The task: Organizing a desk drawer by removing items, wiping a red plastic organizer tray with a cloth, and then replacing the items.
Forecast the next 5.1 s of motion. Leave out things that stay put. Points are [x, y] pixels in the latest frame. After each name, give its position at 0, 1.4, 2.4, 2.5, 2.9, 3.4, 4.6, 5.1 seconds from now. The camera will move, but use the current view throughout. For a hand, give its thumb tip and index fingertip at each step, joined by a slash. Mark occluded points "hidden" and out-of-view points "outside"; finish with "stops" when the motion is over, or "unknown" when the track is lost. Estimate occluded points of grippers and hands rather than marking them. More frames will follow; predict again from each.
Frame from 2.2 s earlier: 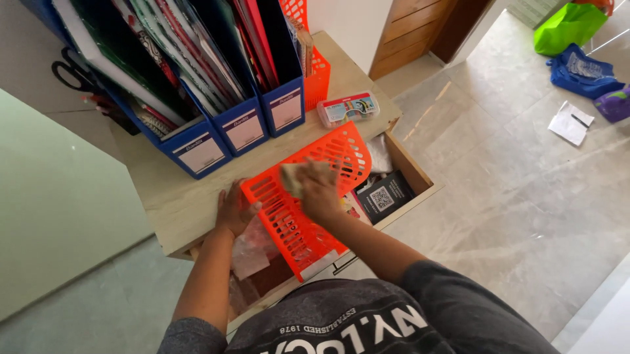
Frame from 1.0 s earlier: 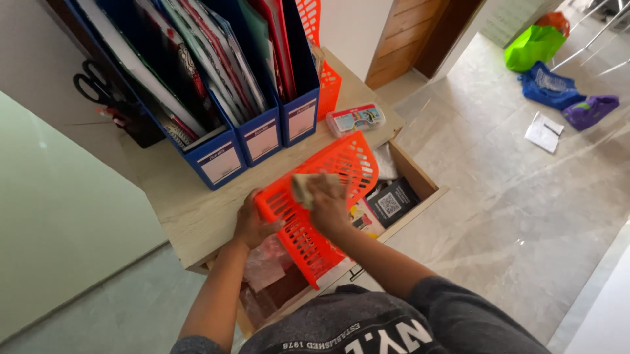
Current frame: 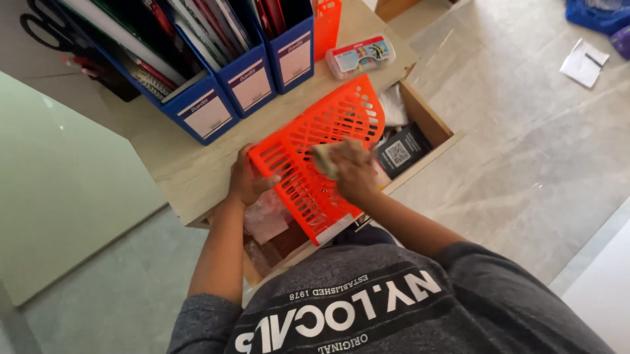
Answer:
folded beige cloth: [333, 158] [343, 181] [321, 199] [335, 203] [342, 210] [354, 222] [307, 200] [291, 193]
left hand: [282, 181]/[256, 146] [284, 179]/[257, 145] [282, 179]/[255, 144] [282, 179]/[255, 145] [284, 178]/[258, 144] [283, 179]/[258, 145] [273, 174]/[252, 141] [252, 158]/[257, 143]
right hand: [334, 167]/[324, 152] [340, 190]/[332, 179] [319, 211]/[314, 206] [330, 214]/[325, 207] [342, 219]/[333, 212] [353, 230]/[344, 224] [306, 214]/[293, 202] [285, 211]/[274, 191]

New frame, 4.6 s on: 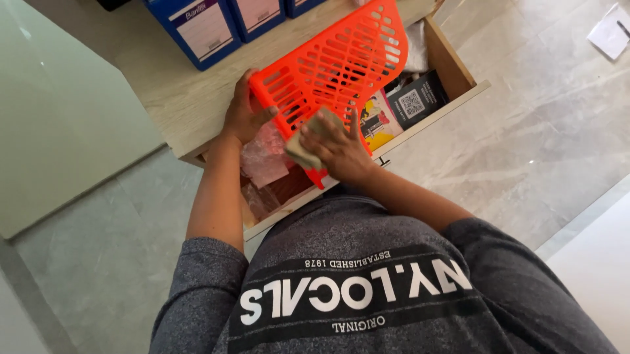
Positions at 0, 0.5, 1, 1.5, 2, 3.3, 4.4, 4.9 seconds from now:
red plastic organizer tray: [327, 84] [329, 88] [331, 93] [325, 96] stops
folded beige cloth: [313, 139] [297, 129] [294, 119] [282, 85] [302, 80] [321, 56] [335, 38] [403, 60]
left hand: [277, 107]/[254, 68] [254, 87]/[260, 72] [257, 89]/[260, 72] [282, 120]/[257, 72] [285, 114]/[257, 70] stops
right hand: [312, 153]/[298, 140] [289, 149]/[278, 125] [294, 138]/[285, 117] [280, 112]/[269, 78] [303, 94]/[294, 74] [320, 73]/[315, 42] [336, 52]/[329, 27] [392, 74]/[399, 42]

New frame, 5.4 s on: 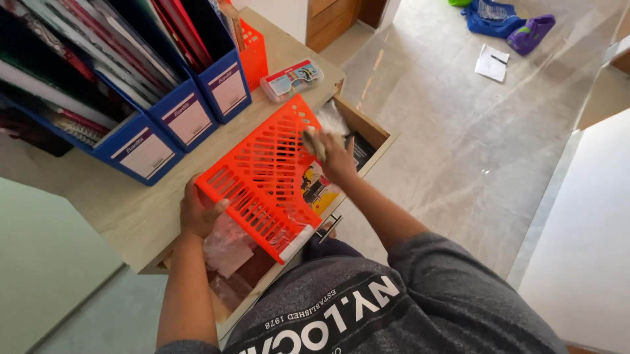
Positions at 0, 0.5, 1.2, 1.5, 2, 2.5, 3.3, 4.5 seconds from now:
folded beige cloth: [319, 143] [316, 161] [316, 119] [279, 112] [274, 118] [281, 123] [276, 136] [282, 144]
right hand: [320, 159]/[313, 131] [322, 174]/[309, 155] [322, 132]/[321, 110] [281, 131]/[273, 107] [279, 134]/[269, 112] [284, 139]/[278, 117] [276, 148]/[272, 127] [285, 157]/[275, 138]

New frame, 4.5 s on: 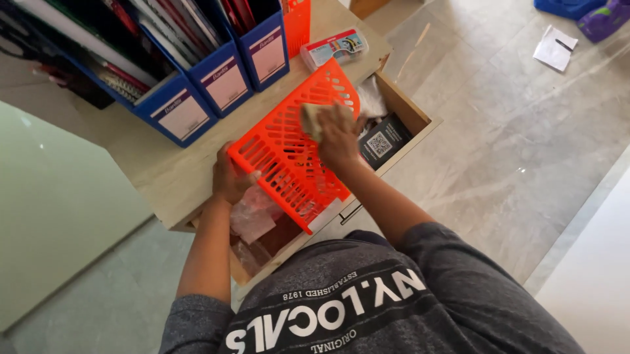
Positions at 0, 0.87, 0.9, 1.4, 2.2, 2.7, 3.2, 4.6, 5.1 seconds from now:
red plastic organizer tray: [297, 145] [300, 149] [300, 148] [307, 145] [318, 136] [311, 138] [315, 125] [326, 133] [329, 131]
folded beige cloth: [321, 120] [336, 130] [331, 128] [348, 126] [363, 126] [304, 116] [354, 126] [301, 114] [357, 142]
left hand: [264, 174]/[234, 141] [305, 222]/[278, 205] [307, 221]/[279, 203] [321, 209]/[282, 200] [328, 197]/[298, 198] [328, 200]/[298, 202] [330, 196]/[302, 191] [339, 201]/[316, 199] [341, 199]/[319, 201]
right hand: [322, 134]/[315, 113] [339, 139]/[325, 126] [332, 138]/[320, 125] [349, 137]/[336, 127] [362, 134]/[349, 129] [309, 121]/[295, 119] [359, 135]/[344, 128] [306, 123]/[290, 116] [363, 144]/[344, 143]

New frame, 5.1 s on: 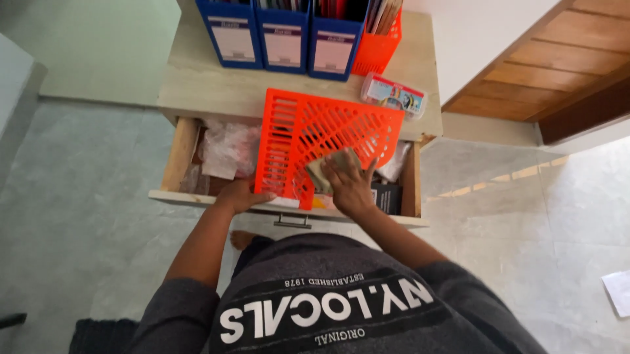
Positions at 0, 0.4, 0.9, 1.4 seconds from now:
folded beige cloth: [331, 170] [295, 121] [323, 166] [316, 171]
right hand: [336, 177]/[319, 160] [298, 132]/[284, 115] [320, 183]/[313, 158] [314, 184]/[305, 164]

